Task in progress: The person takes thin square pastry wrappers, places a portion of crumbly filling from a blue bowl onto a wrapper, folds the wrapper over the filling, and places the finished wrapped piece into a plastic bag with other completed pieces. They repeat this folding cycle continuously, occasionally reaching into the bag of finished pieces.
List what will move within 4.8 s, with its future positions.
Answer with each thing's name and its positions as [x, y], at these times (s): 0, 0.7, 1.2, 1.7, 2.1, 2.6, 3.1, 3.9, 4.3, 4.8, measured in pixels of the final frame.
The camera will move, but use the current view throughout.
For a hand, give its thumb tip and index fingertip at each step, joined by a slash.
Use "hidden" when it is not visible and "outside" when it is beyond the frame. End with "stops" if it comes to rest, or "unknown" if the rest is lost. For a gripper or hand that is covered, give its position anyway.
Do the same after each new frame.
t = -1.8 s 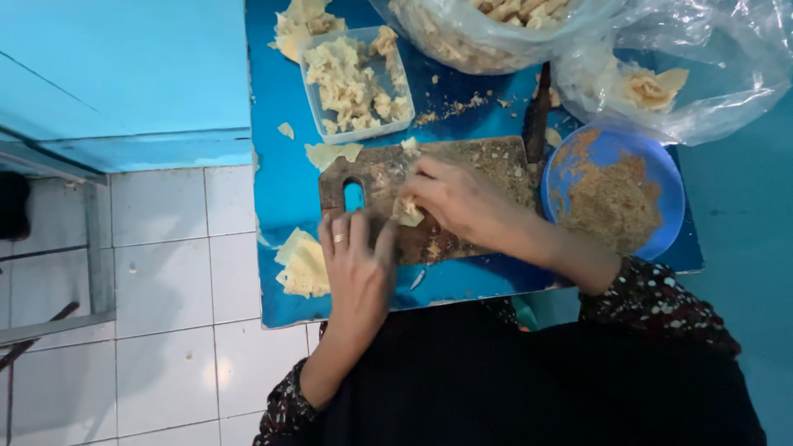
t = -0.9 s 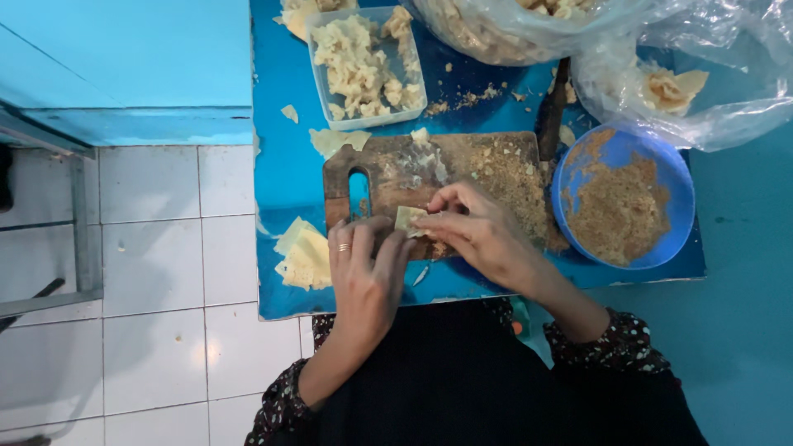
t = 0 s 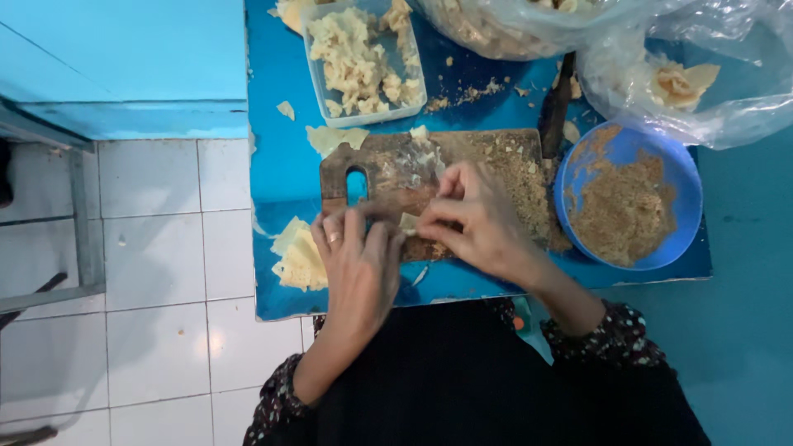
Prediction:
thin pastry wrapper: [409, 224] [386, 231] [299, 249] [287, 259] [305, 245] [328, 253] [350, 248] hidden hidden hidden
stack of pastry wrappers: [299, 256] [299, 256] [299, 256] [299, 256] [299, 256] [299, 256] [299, 256] [213, 346] [213, 343] [462, 247]
left hand: [399, 233]/[392, 229] [373, 253]/[371, 232] [285, 277]/[278, 250] [280, 291]/[278, 259] [299, 276]/[298, 246] [312, 273]/[312, 252] [316, 236]/[295, 222] [199, 329]/[177, 314] [222, 349]/[184, 289] [309, 337]/[288, 259]
right hand: [420, 237]/[425, 222] [400, 152]/[377, 130] [337, 162]/[303, 148] [328, 258]/[278, 258] [361, 243]/[301, 242] [348, 273]/[345, 252] [357, 273]/[336, 241] unknown

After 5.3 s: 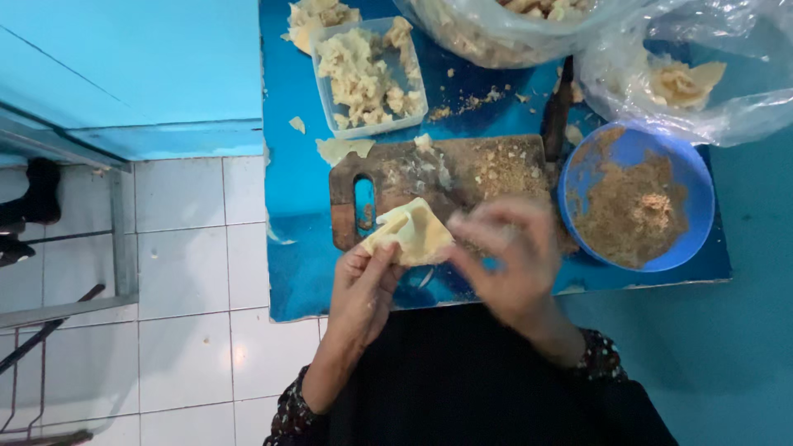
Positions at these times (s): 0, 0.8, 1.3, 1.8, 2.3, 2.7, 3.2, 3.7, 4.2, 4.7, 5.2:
stack of pastry wrappers: [410, 235] [364, 237] [404, 236] [398, 231] [407, 229] [375, 235] [360, 236] [389, 239] [328, 250] [303, 247] [303, 247]
thin pastry wrapper: hidden hidden hidden hidden hidden [483, 191] [427, 207] [432, 234] stops
thin pastry wrapper: hidden hidden hidden hidden hidden hidden hidden hidden [410, 220] [393, 232] [399, 216]
left hand: [388, 246]/[404, 229] [319, 245]/[351, 225] [392, 259]/[406, 231] [402, 248]/[410, 228] [411, 237]/[416, 221] [361, 231]/[374, 222] [342, 239]/[353, 221] [372, 256]/[392, 247] [307, 261]/[281, 230] [356, 259]/[345, 223] [388, 251]/[382, 211]
right hand: [435, 245]/[453, 207] [432, 213]/[432, 184] [422, 247]/[419, 235] [417, 256]/[420, 235] [430, 239]/[432, 204] [472, 188]/[480, 157] [431, 227]/[420, 209] [406, 253]/[406, 236] [423, 236]/[418, 228] [444, 197]/[402, 169] [423, 172]/[395, 147]

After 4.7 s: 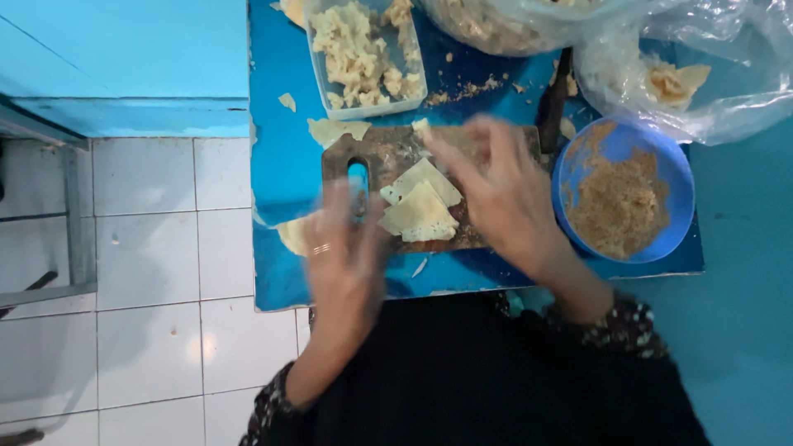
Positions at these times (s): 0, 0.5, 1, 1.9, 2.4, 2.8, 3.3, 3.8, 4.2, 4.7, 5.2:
thin pastry wrapper: [418, 209] [414, 196] [404, 190] [411, 198] [411, 191] [409, 210] [409, 210] [414, 218] [415, 212] [420, 215] [420, 219]
left hand: [376, 237]/[369, 198] [405, 231]/[403, 188] [403, 220]/[391, 189] [412, 224]/[404, 195] [452, 205]/[445, 177] [448, 204]/[438, 180] [396, 206]/[387, 190] [391, 208]/[386, 197] [405, 221]/[413, 198] [407, 218]/[405, 200] [404, 223]/[402, 204]
right hand: [469, 175]/[430, 143] [446, 149]/[418, 121] [426, 186]/[386, 158] [483, 163]/[433, 145] [607, 185]/[595, 127] [603, 191]/[606, 136] [435, 204]/[437, 178] [454, 210]/[451, 182] [459, 213]/[459, 184] [451, 211]/[459, 185] [438, 217]/[446, 208]

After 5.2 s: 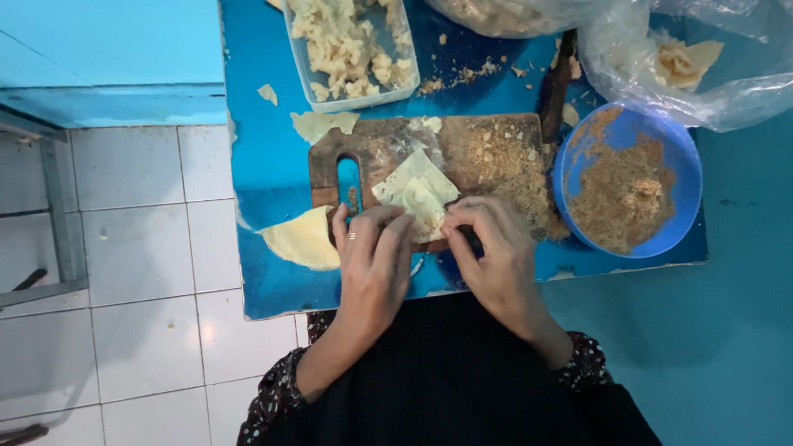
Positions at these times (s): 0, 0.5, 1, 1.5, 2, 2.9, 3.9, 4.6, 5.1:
thin pastry wrapper: [421, 214] [421, 210] [423, 212] [416, 209] [415, 210] [419, 203] [408, 191] [422, 131] hidden
left hand: [410, 234]/[408, 216] [411, 235]/[406, 224] [411, 235]/[407, 222] [413, 240]/[414, 223] [423, 232]/[419, 217] [422, 213]/[416, 202] [413, 223]/[402, 190] [415, 237]/[409, 209] [442, 243]/[435, 239]
right hand: [445, 228]/[453, 219] [446, 235]/[462, 202] [451, 227]/[469, 199] [443, 226]/[455, 205] [437, 240]/[441, 219] [435, 212]/[438, 202] [426, 198]/[429, 187] [437, 164]/[443, 143] unknown

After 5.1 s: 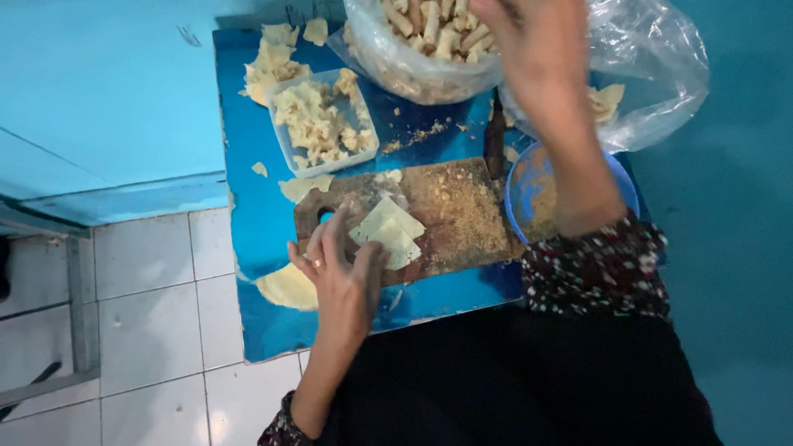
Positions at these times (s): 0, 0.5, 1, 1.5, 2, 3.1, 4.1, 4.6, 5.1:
left hand: [382, 254]/[375, 250] [381, 231]/[377, 223] [370, 241]/[355, 234] [344, 247]/[337, 242] [360, 240]/[361, 225] [369, 248]/[364, 227] [353, 267]/[352, 244] [365, 244]/[359, 237] [365, 235]/[366, 222]

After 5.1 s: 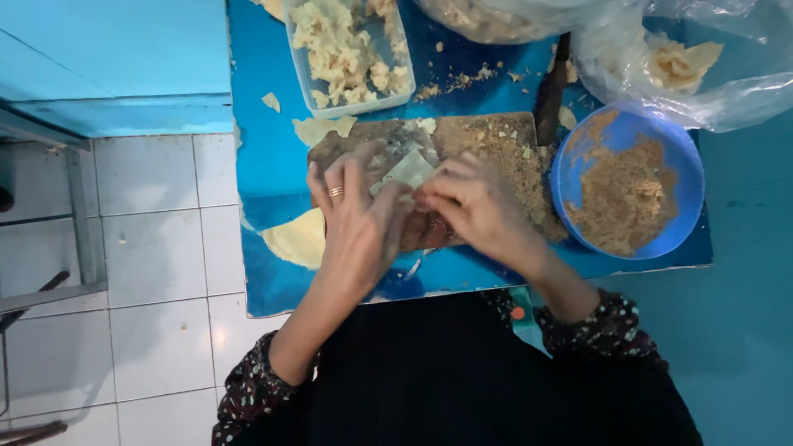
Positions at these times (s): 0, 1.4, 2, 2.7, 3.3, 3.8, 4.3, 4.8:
thin pastry wrapper: [413, 192] [402, 184] [442, 222] [463, 241] [460, 233] [455, 222] hidden hidden
left hand: [397, 207]/[400, 193] [375, 212]/[357, 209] [437, 243]/[430, 200] [451, 251]/[450, 231] [451, 242]/[450, 227] [449, 230]/[443, 215] [412, 210]/[403, 179] [418, 186]/[408, 185]
right hand: [423, 203]/[423, 197] [404, 184]/[414, 159] [450, 239]/[448, 207] [476, 243]/[467, 228] [478, 230]/[462, 220] [457, 223]/[445, 211] [690, 32]/[696, 14] [615, 228]/[597, 207]

